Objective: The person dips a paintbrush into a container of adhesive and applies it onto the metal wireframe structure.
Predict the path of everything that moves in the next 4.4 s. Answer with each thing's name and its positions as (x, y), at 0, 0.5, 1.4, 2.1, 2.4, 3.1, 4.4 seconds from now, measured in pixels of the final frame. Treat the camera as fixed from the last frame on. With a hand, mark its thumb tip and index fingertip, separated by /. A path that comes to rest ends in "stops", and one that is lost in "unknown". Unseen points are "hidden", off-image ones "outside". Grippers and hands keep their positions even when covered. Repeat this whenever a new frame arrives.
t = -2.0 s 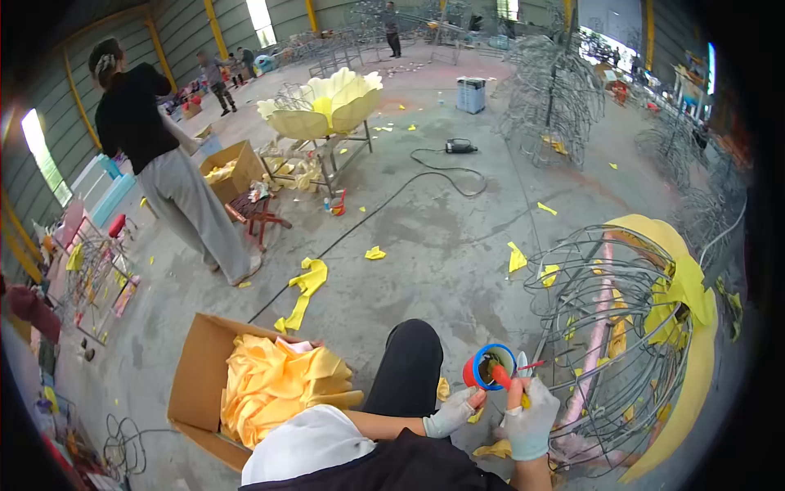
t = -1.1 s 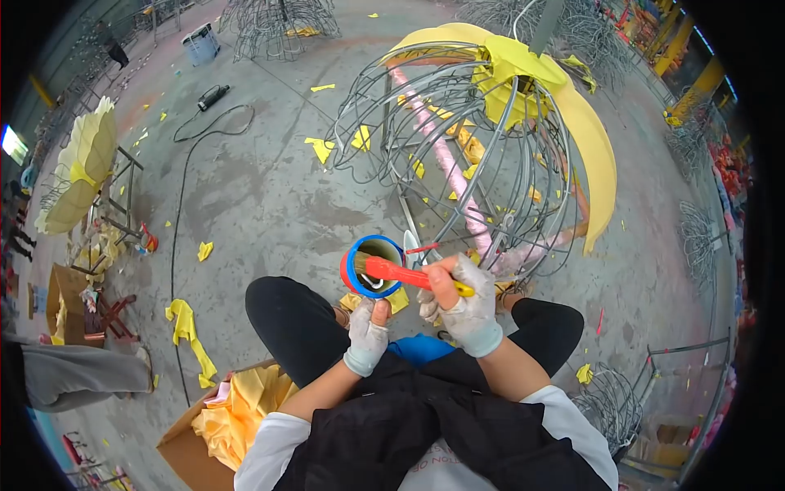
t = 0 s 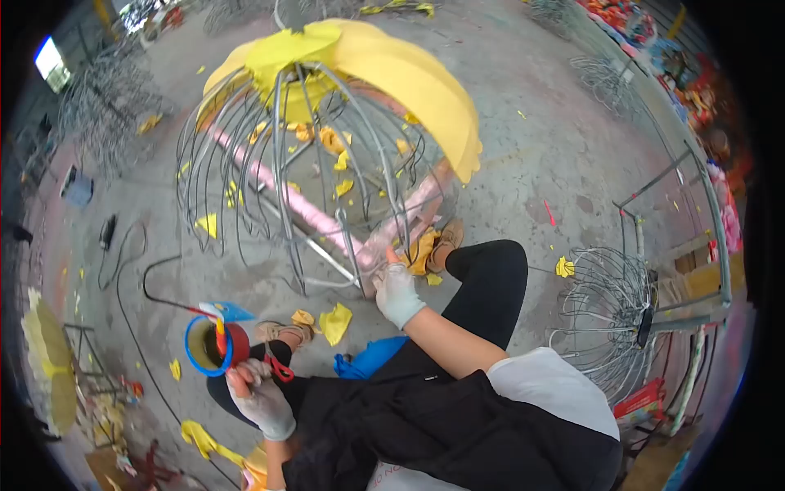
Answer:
red cup with blue rim and hook: (216, 345) (194, 311) (282, 209) (359, 229) (403, 210) (472, 225) (482, 210)
red paintbrush with yellow tip: (221, 338) (198, 302) (289, 209) (368, 235) (441, 194) (531, 212) (487, 204)
wireframe flower structure with yellow petals: (321, 160) (327, 142) (379, 121) (373, 125) (373, 125) (373, 125) (402, 109)
left hand: (229, 372)/(249, 383) (204, 339)/(226, 349) (284, 241)/(302, 264) (359, 271)/(369, 280) (408, 240)/(415, 244) (491, 257)/(494, 265) (499, 236)/(508, 251)
right hand: (393, 264)/(395, 259) (433, 230)/(436, 225) (492, 181)/(503, 173) (367, 253)/(368, 223) (442, 205)/(443, 186) (535, 220)/(530, 205) (520, 58)/(518, 61)

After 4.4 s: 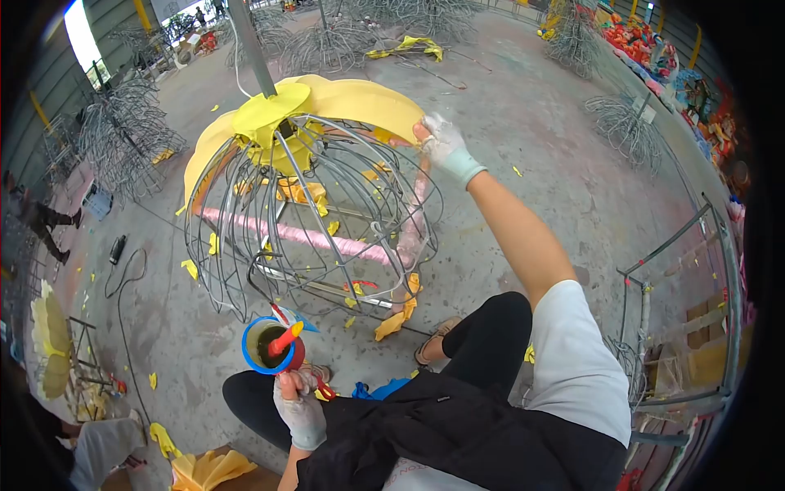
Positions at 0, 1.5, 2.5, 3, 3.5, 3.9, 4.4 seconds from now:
red cup with blue rim and hook: (272, 346) (219, 405) (236, 385) (251, 362) (257, 368) (269, 361) (295, 341)
red paintbrush with yellow tip: (283, 340) (217, 397) (239, 378) (264, 359) (268, 365) (282, 357) (290, 342)
wireframe flower structure with yellow petals: (310, 196) (311, 224) (319, 219) (295, 209) (296, 214) (303, 205) (302, 193)
left hand: (282, 374)/(299, 389) (231, 433)/(253, 447) (249, 418)/(269, 431) (260, 394)/(280, 409) (266, 399)/(283, 412) (279, 393)/(297, 407) (307, 373)/(323, 384)
right hand: (412, 131)/(416, 133) (397, 192)/(387, 177) (407, 193)/(409, 184) (377, 184)/(384, 168) (455, 223)/(468, 206) (396, 282)/(392, 262) (311, 371)/(309, 346)

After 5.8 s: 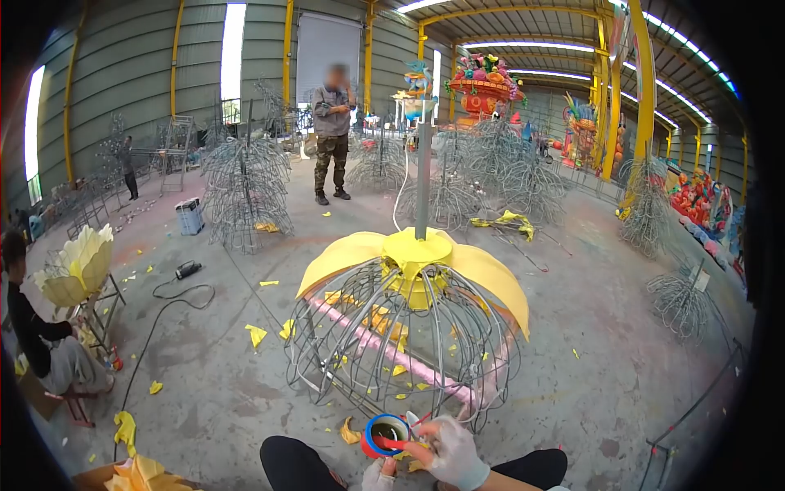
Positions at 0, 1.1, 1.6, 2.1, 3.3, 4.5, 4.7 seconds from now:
red cup with blue rim and hook: (385, 437) (393, 436) (390, 437) (407, 429) (392, 438) (392, 430) (399, 434)
red paintbrush with yellow tip: (402, 446) (409, 442) (405, 443) (411, 434) (406, 443) (406, 432) (414, 432)
left hand: (390, 445)/(395, 452) (392, 464)/(398, 478) (390, 462)/(397, 475) (414, 441)/(406, 446) (403, 453)/(410, 458) (403, 459)/(407, 468) (405, 460)/(407, 468)
right hand: (403, 451)/(410, 430) outside/(493, 484) (426, 487)/(417, 483) (450, 452)/(446, 439) outside (398, 437)/(400, 425) (410, 436)/(412, 427)

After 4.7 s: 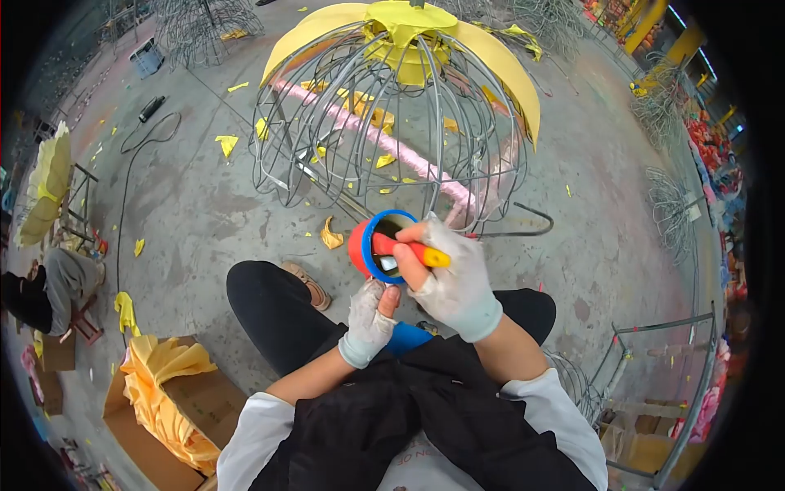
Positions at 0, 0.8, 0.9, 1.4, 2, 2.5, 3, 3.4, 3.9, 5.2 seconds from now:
red cup with blue rim and hook: (384, 247) (374, 243) (368, 244) (380, 250) (390, 250) (393, 246) (385, 237) (379, 236) (388, 243) (237, 194)
red paintbrush with yellow tip: (407, 250) (426, 245) (427, 245) (425, 255) (447, 254) (439, 256) (442, 241) (431, 250) (441, 258) (507, 79)
left hand: (391, 287)/(394, 297) (382, 287)/(384, 297) (376, 285)/(379, 298) (391, 292)/(388, 301) (396, 290)/(396, 303) (400, 285)/(401, 297) (392, 274)/(395, 291) (389, 279)/(390, 291) (396, 287)/(398, 294) (246, 225)/(257, 245)
right hand: (401, 257)/(403, 242) (450, 254)/(446, 248) (456, 260)/(447, 257) (425, 267)/(420, 256) (477, 265)/(470, 252) (454, 252)/(455, 239) (478, 241)/(472, 235) (448, 275)/(445, 254) (448, 281)/(447, 261) (531, 94)/(527, 84)

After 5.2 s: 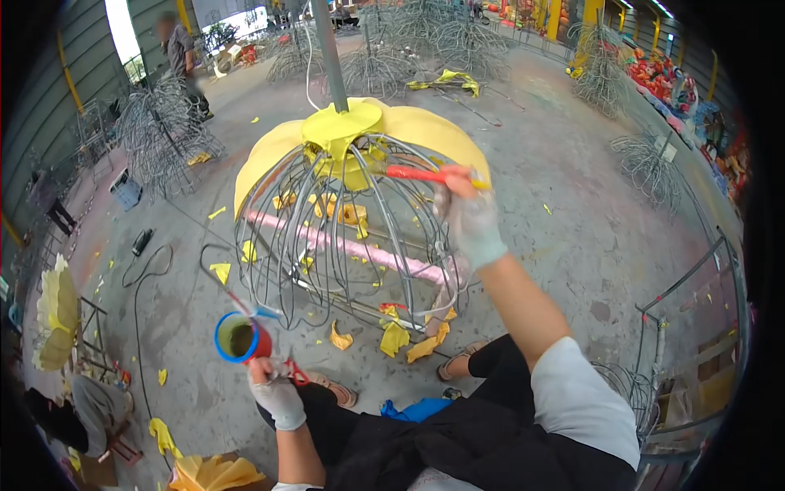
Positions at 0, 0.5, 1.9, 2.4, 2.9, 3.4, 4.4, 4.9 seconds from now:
red cup with blue rim and hook: (242, 338) (222, 334) (219, 343) stops
red paintbrush with yellow tip: (424, 176) (378, 127) (331, 166) (354, 138) (351, 141) (335, 165) (339, 147) (328, 169)
left hand: (256, 360)/(269, 374) (231, 349)/(246, 359) (227, 359)/(242, 369) unknown
right hand: (449, 179)/(443, 171) (386, 127)/(393, 124) (336, 177)/(334, 167) (355, 147)/(359, 140) (353, 148)/(358, 139) (339, 174)/(337, 167) (340, 144)/(350, 145) (324, 173)/(334, 166)

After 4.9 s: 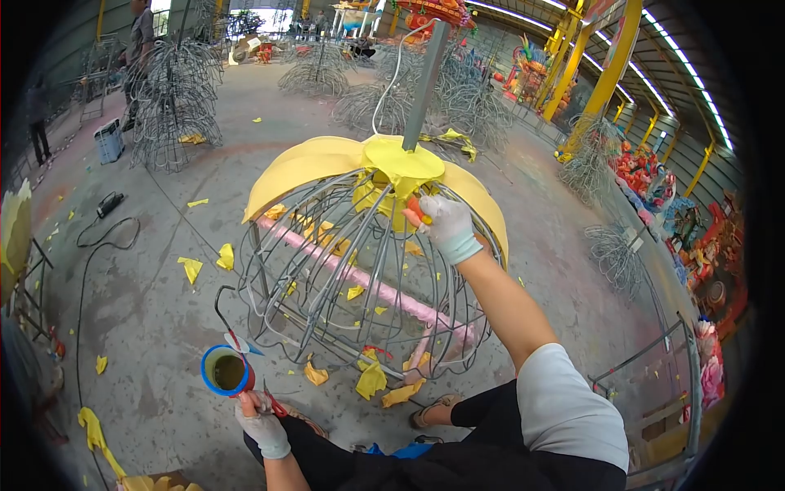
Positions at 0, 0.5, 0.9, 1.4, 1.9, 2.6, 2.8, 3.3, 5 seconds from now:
red cup with blue rim and hook: (228, 371) (227, 371) (227, 372) (226, 375) (232, 374) (237, 376) (240, 375) (244, 367) hidden
red paintbrush with yellow tip: (416, 209) (418, 206) (414, 213) (425, 270) (430, 304) (446, 228) (441, 291) (441, 338) (417, 378)
right hand: (410, 211)/(424, 209) (409, 214)/(424, 211) (412, 217)/(425, 214) (430, 250)/(439, 250) (442, 304)/(445, 303) (444, 234)/(447, 231) (443, 280)/(445, 276) (439, 316)/(451, 321) (419, 369)/(420, 364)

